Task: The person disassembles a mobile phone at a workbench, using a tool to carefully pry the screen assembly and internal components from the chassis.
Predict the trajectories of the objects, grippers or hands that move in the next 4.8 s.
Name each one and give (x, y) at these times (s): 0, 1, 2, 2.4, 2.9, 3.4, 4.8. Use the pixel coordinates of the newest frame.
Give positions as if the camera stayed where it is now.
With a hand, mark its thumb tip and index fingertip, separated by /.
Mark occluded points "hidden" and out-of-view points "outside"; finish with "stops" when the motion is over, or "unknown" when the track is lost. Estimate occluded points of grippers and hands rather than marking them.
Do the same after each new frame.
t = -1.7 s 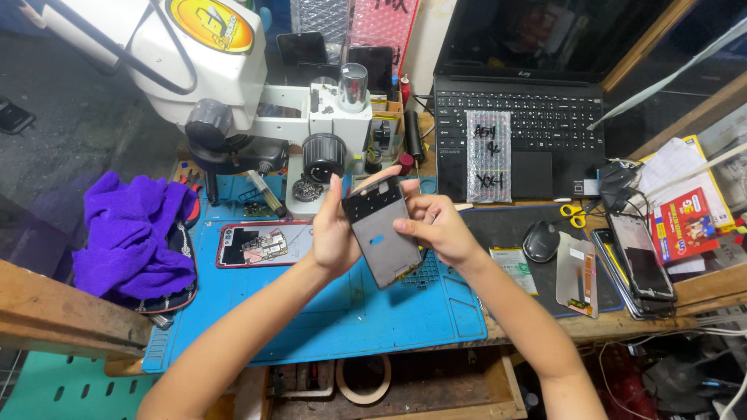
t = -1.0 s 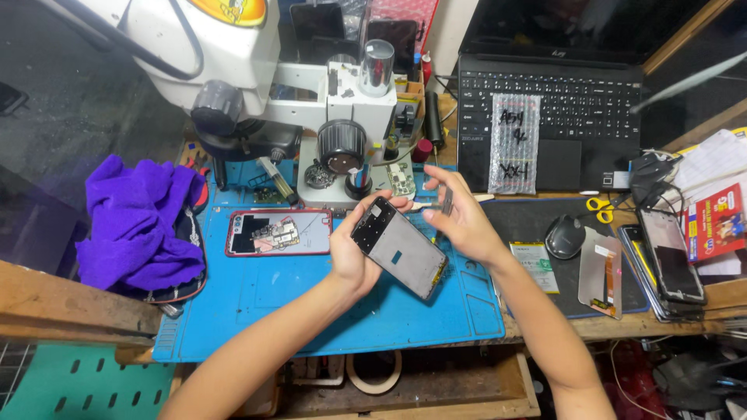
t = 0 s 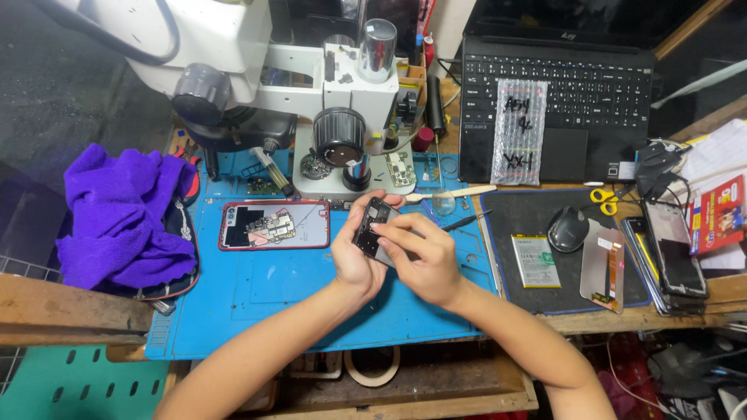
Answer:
left hand: (357, 209)/(379, 193) (362, 218)/(384, 200) (361, 219)/(385, 201) (361, 217)/(385, 201) (364, 217)/(388, 203) (364, 216)/(390, 203) (370, 196)/(414, 216)
right hand: (383, 242)/(378, 227) (380, 248)/(378, 235) (379, 250)/(376, 238) (380, 249)/(376, 237) (379, 253)/(374, 243) (378, 252)/(376, 242) (392, 273)/(378, 264)

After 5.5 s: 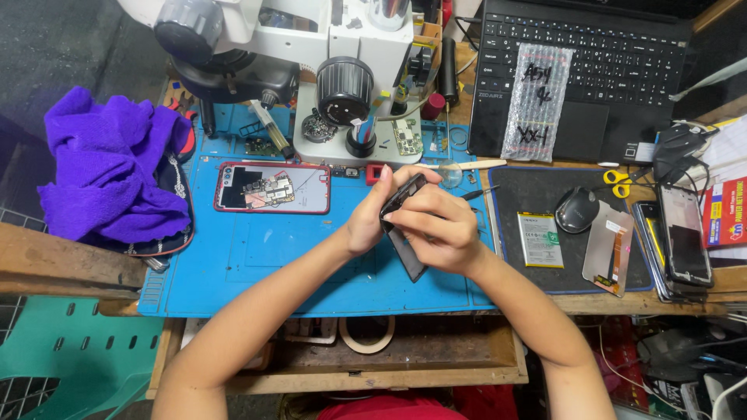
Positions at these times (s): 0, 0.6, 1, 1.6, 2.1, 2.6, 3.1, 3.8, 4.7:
left hand: (384, 164)/(435, 179) (402, 164)/(445, 184) (406, 173)/(453, 182) (410, 180)/(447, 183) (412, 180)/(451, 179) (410, 187)/(450, 178) (408, 173)/(451, 175) (390, 159)/(445, 171) (382, 157)/(446, 173)

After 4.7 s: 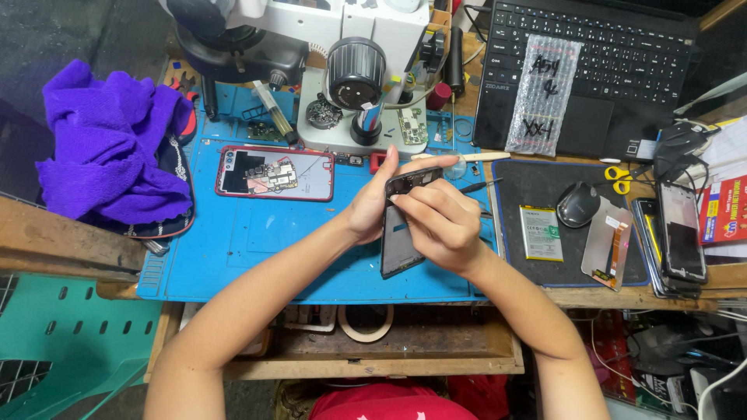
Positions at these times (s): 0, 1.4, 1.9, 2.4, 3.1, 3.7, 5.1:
black phone chassis frame: (403, 226) (398, 228) (395, 227) (401, 217) (392, 227) stops
left hand: (391, 144)/(455, 162) (384, 147)/(455, 178) (391, 152)/(454, 179) (396, 154)/(444, 176) (397, 159)/(451, 176) (399, 172)/(445, 176) (392, 166)/(437, 174)
right hand: (406, 206)/(398, 193) (404, 207)/(397, 193) (401, 209)/(393, 196) (396, 237)/(386, 218) (396, 212)/(390, 199) (395, 229)/(382, 210) (390, 220)/(386, 213)

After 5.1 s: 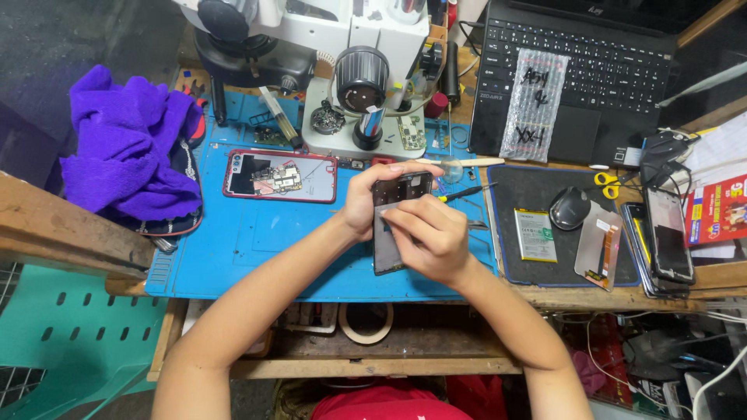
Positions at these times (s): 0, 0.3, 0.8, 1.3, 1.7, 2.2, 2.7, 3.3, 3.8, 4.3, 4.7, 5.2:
black phone chassis frame: (392, 222) (390, 221) (398, 215) (399, 219) (398, 222) (397, 197) (399, 204) (406, 208) (417, 244) (391, 241) (379, 251) (378, 257)
small flat metal pry blade: hidden hidden hidden hidden hidden (459, 235) hidden hidden (462, 253) (461, 243) (429, 249) (403, 232)
left hand: (394, 167)/(437, 176) (401, 170)/(438, 177) (398, 168)/(436, 174) (397, 165)/(434, 170) (390, 165)/(430, 167) (379, 186)/(408, 151) (391, 208)/(411, 165) (412, 223)/(424, 172) (417, 258)/(455, 218) (409, 310)/(397, 237) (384, 305)/(370, 269) (388, 311)/(370, 280)
right hand: (392, 219)/(389, 212) (391, 218)/(386, 209) (391, 240)/(382, 223) (393, 275)/(381, 258) (397, 285)/(382, 271) (438, 227)/(441, 213) (445, 242)/(440, 232) (450, 234)/(451, 224) (450, 238)/(451, 230) (441, 235)/(443, 228) (411, 241)/(412, 234) (404, 237)/(402, 228)

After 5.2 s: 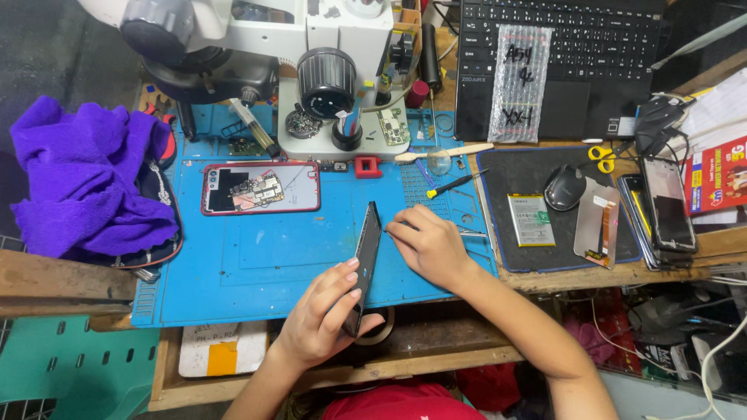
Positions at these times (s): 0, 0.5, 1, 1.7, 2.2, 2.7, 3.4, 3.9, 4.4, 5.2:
small flat metal pry blade: (391, 232) (408, 237) (406, 237) (408, 237) (405, 255) (403, 254) (401, 253) (399, 263) (403, 248) (404, 252)
left hand: (382, 317)/(358, 291) (382, 315)/(361, 292) (383, 310)/(365, 294) (382, 309)/(368, 298) (382, 307)/(367, 299) (381, 304)/(365, 299) (380, 305)/(369, 307) (381, 304)/(364, 301) (381, 309)/(358, 300) (381, 304)/(371, 306)
right hand: (393, 237)/(389, 228) (393, 235)/(392, 229) (390, 236)/(389, 231) (395, 234)/(394, 230) (392, 250)/(389, 245) (389, 244)/(385, 239) (389, 249)/(387, 244) (388, 254)/(385, 249) (392, 240)/(388, 236) (391, 247)/(388, 243)

